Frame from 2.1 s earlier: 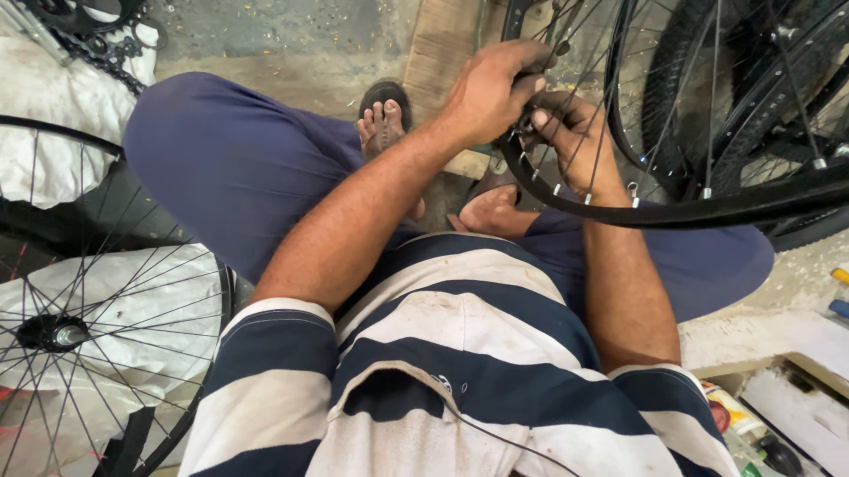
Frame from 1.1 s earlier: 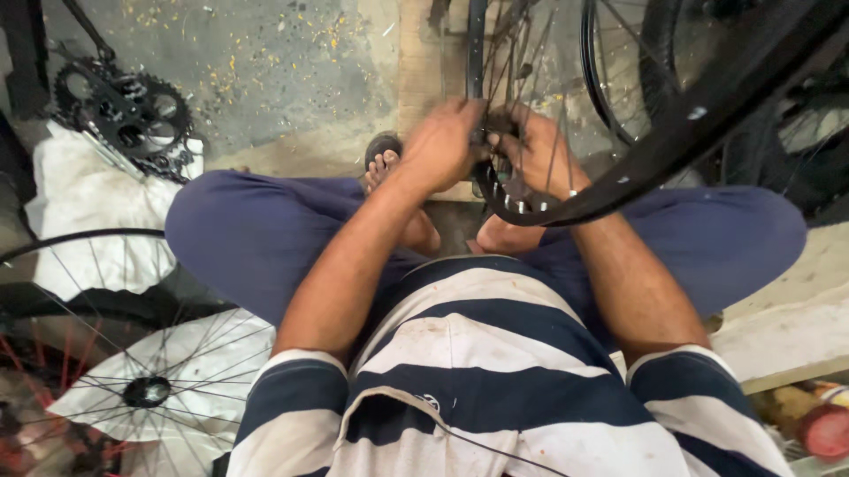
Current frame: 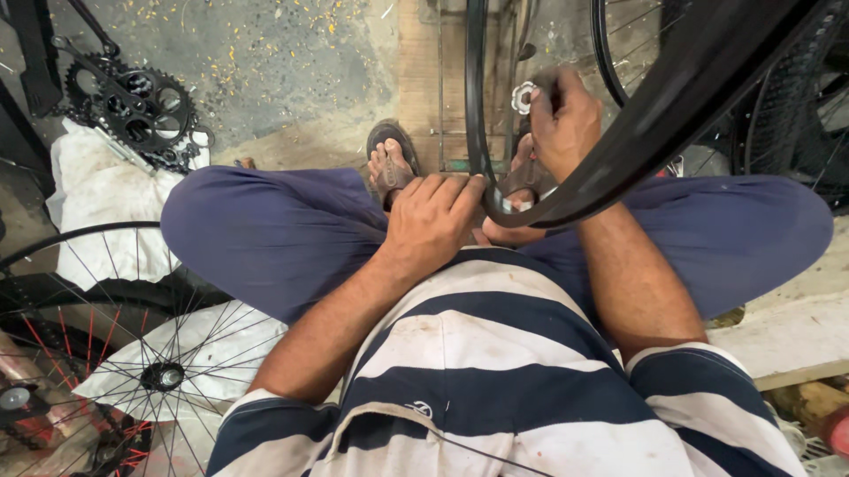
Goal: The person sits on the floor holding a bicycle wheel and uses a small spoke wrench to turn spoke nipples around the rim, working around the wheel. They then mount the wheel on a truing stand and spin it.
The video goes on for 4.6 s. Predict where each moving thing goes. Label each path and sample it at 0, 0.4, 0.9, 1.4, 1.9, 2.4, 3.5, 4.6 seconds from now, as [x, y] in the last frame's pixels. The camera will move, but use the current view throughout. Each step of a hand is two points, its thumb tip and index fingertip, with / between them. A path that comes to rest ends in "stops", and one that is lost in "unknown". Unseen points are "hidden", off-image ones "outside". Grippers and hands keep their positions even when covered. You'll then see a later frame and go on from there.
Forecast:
black spoked bicycle wheel: [643, 139] [643, 140] [646, 144] [650, 147] [679, 173] [691, 180] [693, 178] [646, 155]
small round silver spoke wrench: [525, 97] [526, 98] [522, 132] [526, 129] [513, 116] [510, 118] [507, 126] [509, 92]
left hand: [470, 214]/[479, 178] [471, 213]/[478, 175] [473, 214]/[481, 176] [482, 212]/[489, 179] [497, 87]/[486, 56] [509, 94]/[510, 77] [518, 132]/[512, 86] [521, 158]/[508, 117]
right hand: [539, 88]/[539, 78] [542, 93]/[544, 82] [520, 131]/[513, 126] [530, 113]/[521, 123] [519, 128]/[510, 98] [503, 138]/[517, 107] [528, 175]/[528, 150] [506, 126]/[521, 85]

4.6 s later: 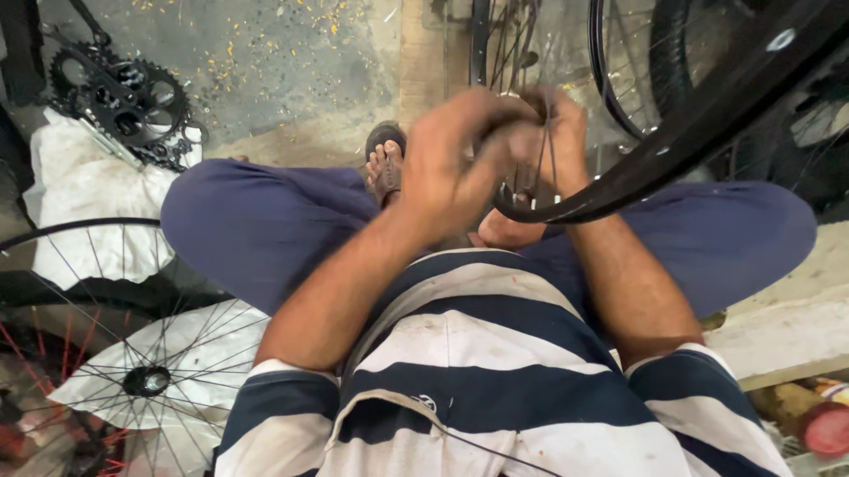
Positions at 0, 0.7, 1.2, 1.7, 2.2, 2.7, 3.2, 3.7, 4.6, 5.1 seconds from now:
black spoked bicycle wheel: [650, 162] [648, 154] [647, 191] [680, 191] [690, 187] [673, 176] [682, 173] [671, 185] stops
small round silver spoke wrench: [509, 101] [542, 95] [521, 122] [518, 140] [523, 137] [518, 167] [514, 150] [504, 142] [519, 146] [517, 149]
left hand: [530, 162]/[520, 122] [480, 211]/[487, 179] [496, 220]/[502, 191] [518, 104]/[515, 90] [522, 140]/[506, 114] [518, 186]/[548, 157] [514, 162]/[512, 138] [509, 151]/[506, 122] [527, 165]/[524, 131] [528, 153]/[504, 129]
right hand: [505, 133]/[521, 94] [536, 108]/[537, 70] [528, 127]/[522, 103] [521, 154]/[519, 122] [522, 172]/[529, 159] [534, 207]/[539, 195] [518, 198]/[514, 185] [533, 203]/[532, 199] [523, 192]/[522, 181] [516, 188]/[522, 179]

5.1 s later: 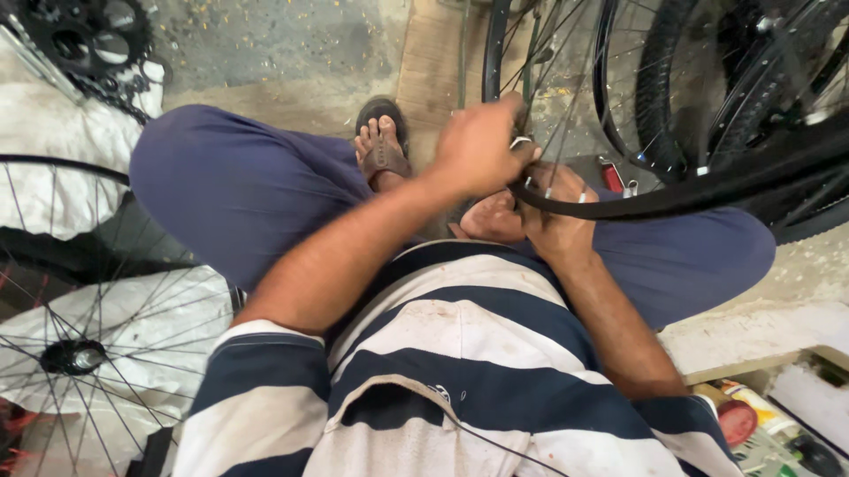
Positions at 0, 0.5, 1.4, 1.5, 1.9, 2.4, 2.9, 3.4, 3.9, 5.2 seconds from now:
black spoked bicycle wheel: [666, 203] [666, 175] [627, 146] [628, 149] [642, 156] [646, 154] [656, 157] [658, 190] [669, 205] [668, 206]
small round silver spoke wrench: [521, 143] [517, 154] [543, 104] [544, 103] [545, 105] [545, 106] [543, 104] [509, 121] [526, 130] [518, 113]
left hand: [532, 150]/[512, 121] [515, 177]/[534, 149] [480, 200]/[500, 160] [477, 206]/[492, 169] [478, 207]/[496, 172] [481, 202]/[499, 169] [496, 205]/[508, 178] [505, 75]/[505, 62] [531, 106]/[539, 89] [524, 84]/[529, 64]
right hand: [518, 182]/[527, 174] [527, 203]/[527, 183] [530, 112]/[548, 86] [530, 111]/[546, 85] [533, 115]/[548, 89] [531, 112]/[546, 87] [532, 113]/[547, 88] [514, 132]/[517, 101] [517, 149]/[533, 129] [515, 119]/[516, 102]

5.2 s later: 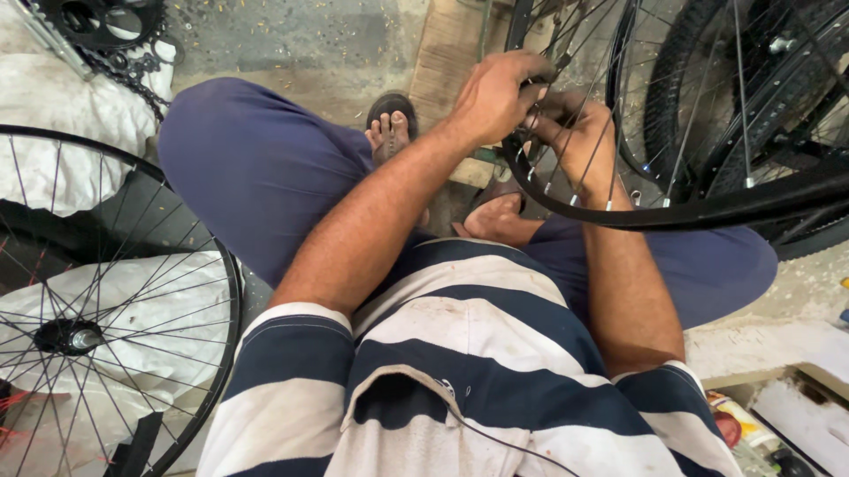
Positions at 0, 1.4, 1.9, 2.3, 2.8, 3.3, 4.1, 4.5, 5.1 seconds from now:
black spoked bicycle wheel: [677, 217] [672, 211] [673, 216] [641, 180] [605, 163] [714, 158] [644, 157] stops
small round silver spoke wrench: [533, 117] [524, 127] hidden hidden hidden [527, 85] [550, 102] stops
left hand: [542, 88]/[548, 68] [545, 66]/[540, 40] [565, 94]/[543, 77] [545, 91]/[536, 81] [536, 92]/[530, 80] [603, 251]/[612, 185] [487, 212]/[506, 177] [488, 211]/[507, 176] [487, 203]/[509, 173]
right hand: [529, 122]/[531, 105] [524, 127]/[523, 115] [550, 106]/[546, 97] [513, 112]/[524, 87] [496, 125]/[505, 103] [530, 87]/[543, 66] [547, 111]/[561, 94] stops

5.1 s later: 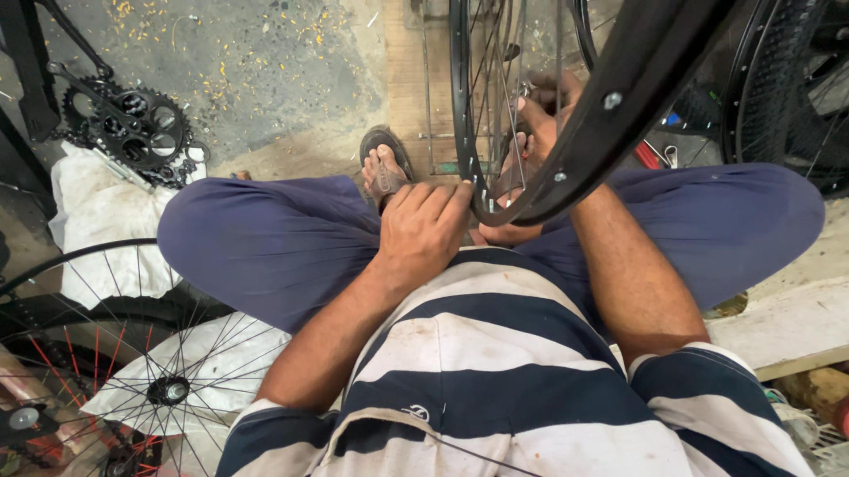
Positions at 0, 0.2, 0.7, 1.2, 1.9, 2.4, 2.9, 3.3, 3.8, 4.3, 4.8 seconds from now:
black spoked bicycle wheel: [605, 129] [620, 126] [640, 170] [647, 173] [645, 148] [626, 137] [623, 130] [618, 128] [618, 128] stops
small round silver spoke wrench: [523, 91] [520, 93] [489, 121] [482, 127] [472, 134] [509, 99] [517, 92] stops
left hand: [462, 213]/[470, 181] [473, 220]/[476, 194] [489, 217]/[492, 189] [483, 216]/[485, 192] [480, 226]/[480, 198] [518, 244]/[499, 208] [467, 220]/[470, 183] [471, 218]/[471, 180] stops
right hand: [518, 103]/[532, 77] [521, 104]/[536, 76] [494, 129]/[493, 101] [484, 133]/[474, 111] [476, 145]/[484, 128] [516, 103]/[510, 80] [520, 92]/[514, 75] stops

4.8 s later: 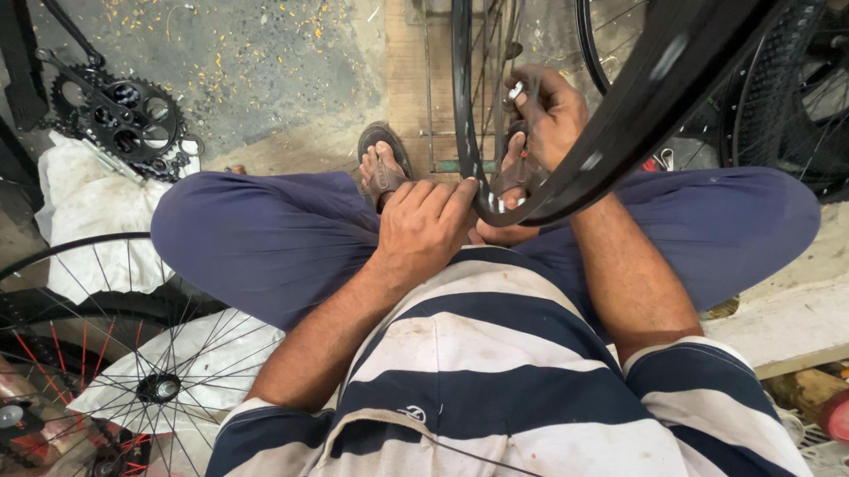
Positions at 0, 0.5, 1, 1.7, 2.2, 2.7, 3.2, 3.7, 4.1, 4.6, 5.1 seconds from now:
black spoked bicycle wheel: [624, 133] [626, 133] [621, 140] [614, 135] [601, 134] [604, 133] [610, 134] [638, 151] [647, 148] [646, 146] [635, 140]
small round silver spoke wrench: [516, 90] [513, 91] [511, 95] [511, 92] [508, 91] [509, 92] [508, 94] [476, 125] [476, 120] [469, 123] [486, 103]
left hand: [469, 214]/[471, 179] [472, 215]/[473, 179] [496, 229]/[482, 210] [483, 229]/[474, 201] [462, 222]/[464, 185] [466, 220]/[464, 197] [467, 219]/[467, 194] [477, 215]/[472, 191] [477, 216]/[472, 192] [475, 215]/[471, 193] [484, 213]/[478, 185]
right hand: [520, 95]/[516, 76] [524, 94]/[516, 72] [518, 101]/[515, 79] [516, 98]/[510, 78] [517, 101]/[511, 81] [514, 97]/[512, 77] [502, 107]/[506, 82] [483, 130]/[473, 103] [474, 133]/[474, 113] [461, 133]/[482, 120] [492, 124]/[504, 108]

